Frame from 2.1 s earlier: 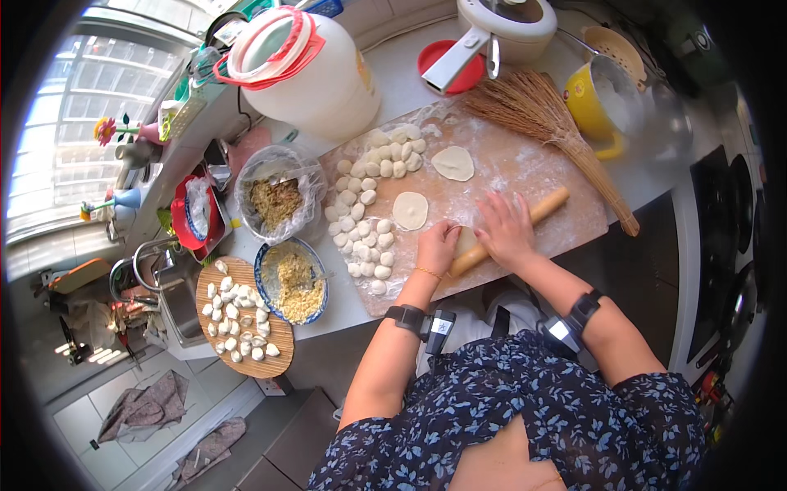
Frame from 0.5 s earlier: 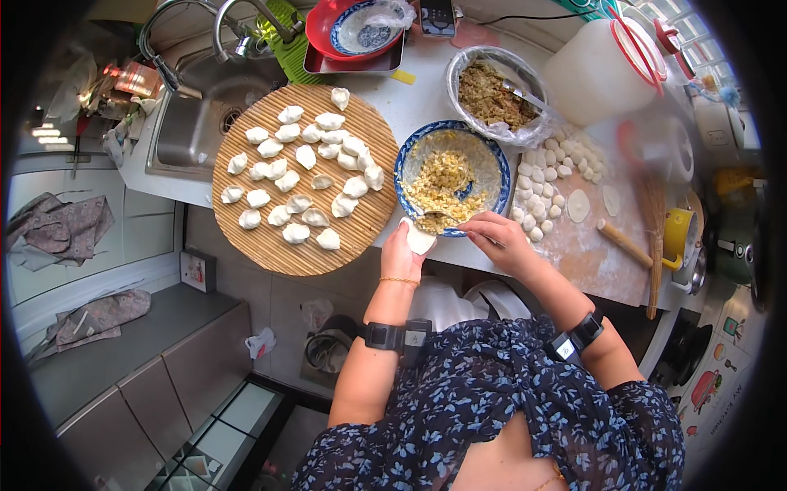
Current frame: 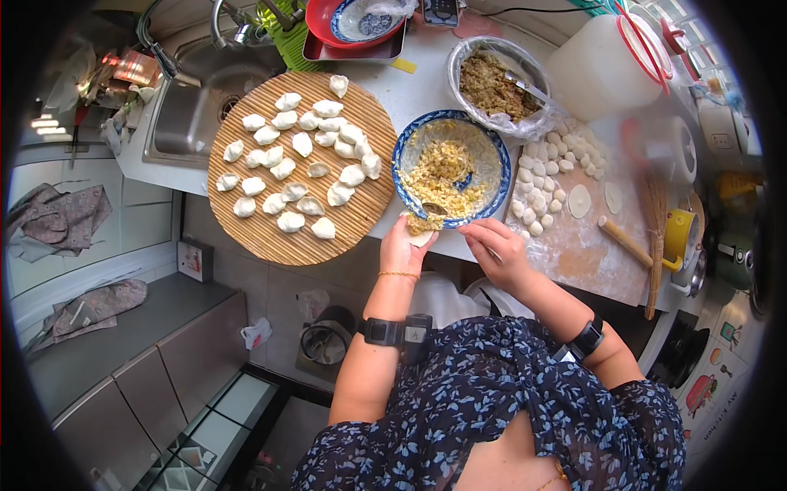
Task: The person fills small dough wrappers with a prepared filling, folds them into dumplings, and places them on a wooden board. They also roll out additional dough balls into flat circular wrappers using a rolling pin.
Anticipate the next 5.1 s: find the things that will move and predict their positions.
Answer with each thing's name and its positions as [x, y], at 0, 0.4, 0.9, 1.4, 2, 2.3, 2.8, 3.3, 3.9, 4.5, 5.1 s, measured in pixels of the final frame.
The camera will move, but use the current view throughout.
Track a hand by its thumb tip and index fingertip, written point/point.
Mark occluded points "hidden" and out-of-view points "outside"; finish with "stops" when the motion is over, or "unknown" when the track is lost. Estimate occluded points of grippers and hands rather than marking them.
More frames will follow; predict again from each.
metal spoon: [453, 217] [481, 223] [461, 236] [491, 180] [505, 189] stops
round dumpling wrapper: [421, 231] [420, 233] [415, 241] [430, 188] [443, 184] [468, 187] [470, 195] [467, 194] [455, 183] [448, 186] [439, 180]
left hand: [402, 213]/[415, 208] [406, 219]/[416, 213] [399, 234]/[411, 225] [409, 181]/[428, 171] [423, 177]/[441, 167] [445, 179]/[465, 169] [460, 192]/[474, 178] [460, 187]/[467, 173] [452, 192]/[444, 182] [443, 188]/[441, 183] [422, 183]/[442, 170]
right hand: [470, 241]/[463, 230] [492, 226]/[484, 222] [472, 238]/[461, 236] [520, 179]/[505, 175] [501, 206]/[500, 221] [487, 217]/[486, 208] [488, 202]/[491, 192] [477, 195]/[478, 183] [470, 180]/[473, 171] [462, 185]/[464, 173] [453, 192]/[455, 171]

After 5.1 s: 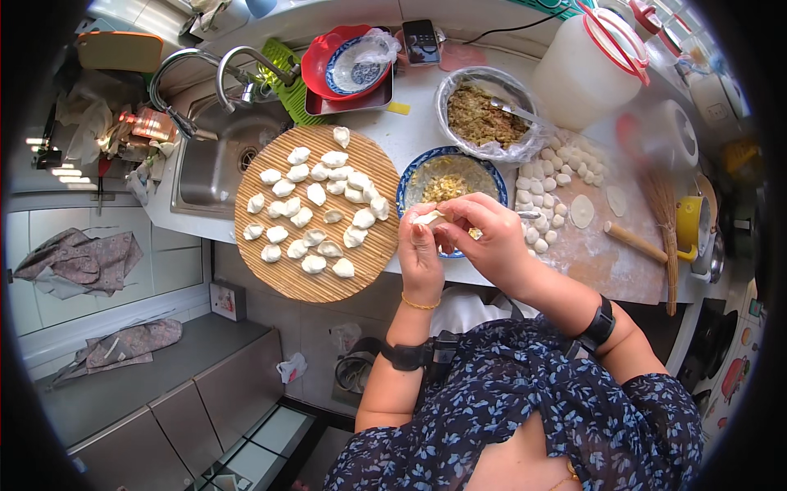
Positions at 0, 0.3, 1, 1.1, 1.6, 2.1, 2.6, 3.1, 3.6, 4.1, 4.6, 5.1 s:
metal spoon: [512, 214] [512, 214] [512, 214] [512, 214] [512, 214] [512, 214] [512, 214] [500, 213] [458, 214] [467, 214] [485, 197] [463, 215]
round dumpling wrapper: [429, 220] [431, 218] [400, 241] [390, 242] [374, 199] [366, 166] stops
round dumpling wrapper: [582, 211] [582, 211] [582, 211] [582, 211] [582, 211] [577, 210] [568, 205] [418, 267] [401, 254] [401, 248] [422, 222] [443, 196]
left hand: [415, 224]/[435, 208] [426, 217]/[442, 207] [381, 240]/[412, 227] [368, 238]/[397, 224] [381, 194]/[385, 199] [367, 162]/[357, 153] [518, 247]/[516, 215] [409, 259]/[417, 251] [385, 248]/[394, 239] [385, 241]/[393, 235] [398, 212]/[413, 205] [411, 192]/[435, 180]
right hand: [444, 228]/[443, 209] [444, 220]/[440, 204] [398, 251]/[393, 238] [399, 256]/[394, 219] [523, 232]/[516, 228] [580, 210]/[595, 206] [562, 214]/[569, 212] [510, 207]/[505, 213] [452, 212]/[447, 205] [471, 207]/[463, 210] [500, 190]/[485, 191] [483, 252]/[476, 236]

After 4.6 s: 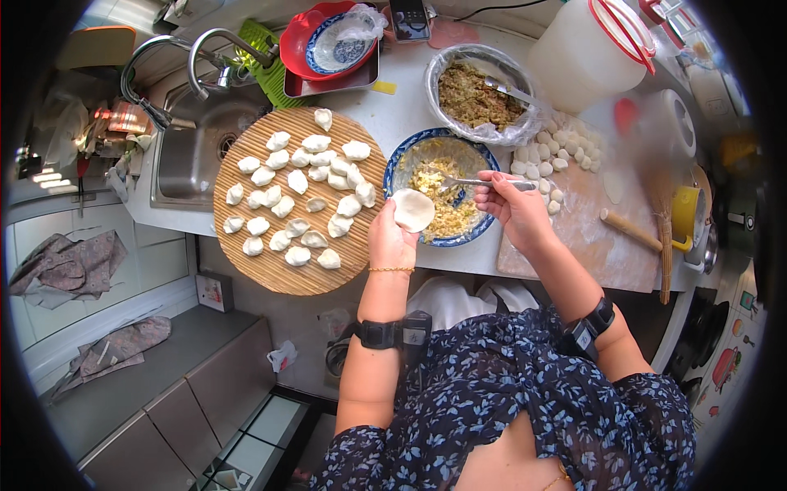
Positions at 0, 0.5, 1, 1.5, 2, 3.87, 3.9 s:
metal spoon: [480, 183] [457, 203] [494, 176] [479, 206] [483, 203] stops
round dumpling wrapper: [412, 210] [436, 184] [426, 205] [391, 243] [406, 239] [450, 227] [450, 229]
left hand: [385, 199]/[401, 191] [399, 177]/[425, 164] [396, 193]/[421, 180] [370, 236]/[385, 225] [386, 228]/[401, 218] [448, 218]/[464, 202] [449, 217]/[464, 202]
right hand: [496, 176]/[479, 176] [478, 242]/[471, 227] [520, 182]/[503, 173] [477, 207]/[473, 199] [501, 194]/[487, 194] [459, 217]/[459, 206] [459, 217]/[458, 206]

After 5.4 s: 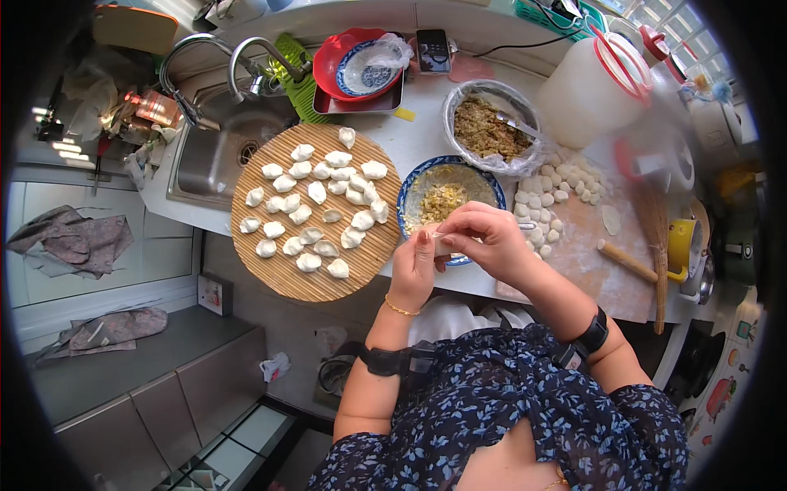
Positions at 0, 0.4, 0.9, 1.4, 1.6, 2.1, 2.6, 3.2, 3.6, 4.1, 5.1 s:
metal spoon: [519, 226] [519, 226] [519, 226] [519, 226] [519, 226] [519, 226] [519, 226] [496, 211] [480, 240] [497, 219] [483, 242]
round dumpling wrapper: [437, 242] [423, 240] [401, 247] [314, 167] [305, 162] [313, 158] stops
oval dumpling wrapper: [611, 220] [611, 220] [611, 220] [611, 220] [611, 220] [603, 219] [549, 224] [410, 272] [415, 270] [427, 241] [410, 262]
left hand: [423, 229]/[438, 224] [409, 230]/[443, 245] [399, 247]/[415, 242] [312, 163]/[315, 167] [296, 167]/[288, 161] [411, 215]/[413, 209] [515, 224]/[531, 225] [390, 264]/[400, 259] [396, 263]/[407, 258] [403, 231]/[420, 223] [390, 253]/[405, 246]
right hand: [444, 249]/[440, 230] [427, 235]/[411, 235] [407, 265]/[410, 221] [536, 260]/[529, 254] [565, 265]/[566, 261] [605, 217]/[610, 223] [554, 225]/[549, 227] [498, 215]/[497, 210] [483, 242]/[480, 241] [519, 214]/[505, 215] [492, 242]/[485, 240]

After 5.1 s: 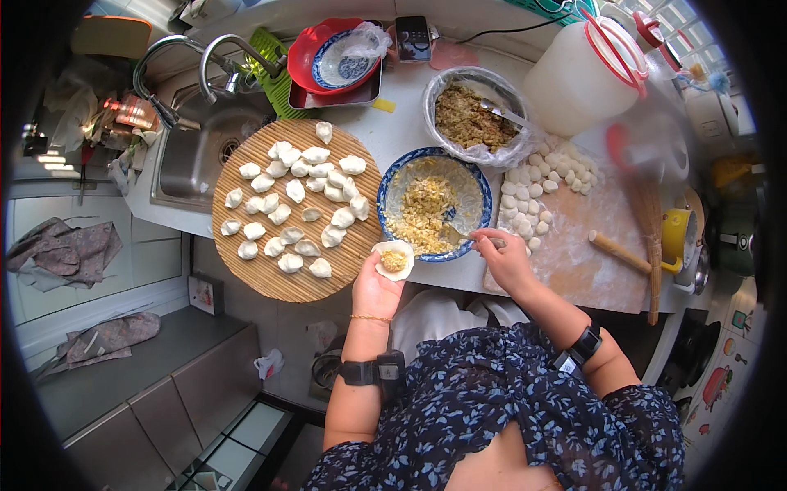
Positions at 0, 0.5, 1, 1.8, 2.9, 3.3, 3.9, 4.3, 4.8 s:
metal spoon: [469, 237] [477, 222] [454, 230] [478, 223] stops
oval dumpling wrapper: [392, 260] [402, 250] [427, 213] [440, 236] [440, 228] [441, 228] [426, 235] [410, 242] [380, 254]
left hand: [372, 250]/[388, 242] [382, 241]/[398, 231] [402, 203]/[424, 192] [425, 226]/[444, 216] [431, 229]/[434, 224] [442, 236]/[434, 230] [424, 238]/[421, 226] [369, 227]/[409, 219] [373, 249]/[397, 244]
right hand: [478, 236]/[471, 234] [501, 220]/[487, 216] [483, 264]/[473, 253] [460, 259]/[459, 247] [454, 224]/[457, 215] [453, 225]/[455, 217] [440, 233]/[439, 222] [415, 256]/[405, 223] [387, 251]/[372, 248]

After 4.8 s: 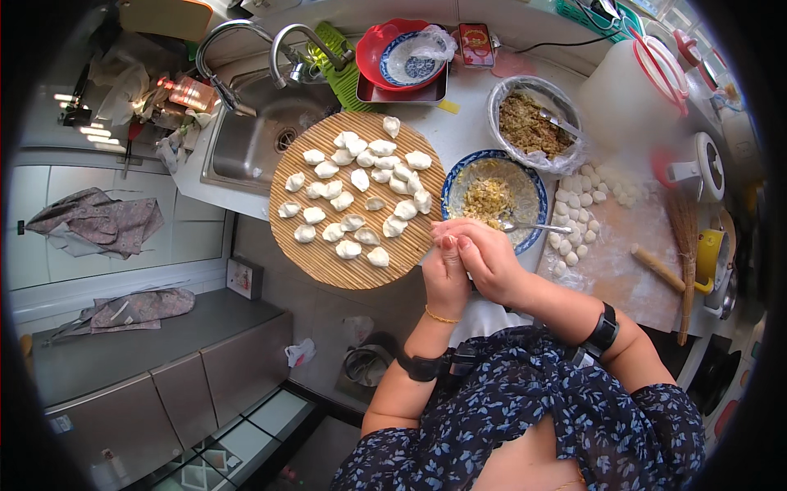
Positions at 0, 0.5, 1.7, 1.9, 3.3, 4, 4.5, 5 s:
wooden rolling pin: [659, 270] [659, 270] [659, 270] [659, 266] [634, 286] [647, 278] [646, 290] [637, 306]
oval dumpling wrapper: [450, 243] [405, 212] [383, 147] stops
small piece of dough: hidden [568, 256] [560, 249] [568, 245] [557, 263] [606, 273] stops
left hand: [443, 239]/[461, 237] [407, 211]/[411, 202] [555, 274]/[556, 254] [565, 255]/[567, 240] [543, 263]/[540, 254] [602, 267]/[597, 264] [602, 268]/[599, 266] [599, 260]/[594, 256]
right hand: [458, 241]/[442, 237] [484, 232]/[470, 225] [600, 238]/[604, 217] [635, 259]/[642, 245] [601, 285]/[611, 273] [621, 251]/[626, 245] [622, 265]/[634, 250] [615, 297]/[626, 282]

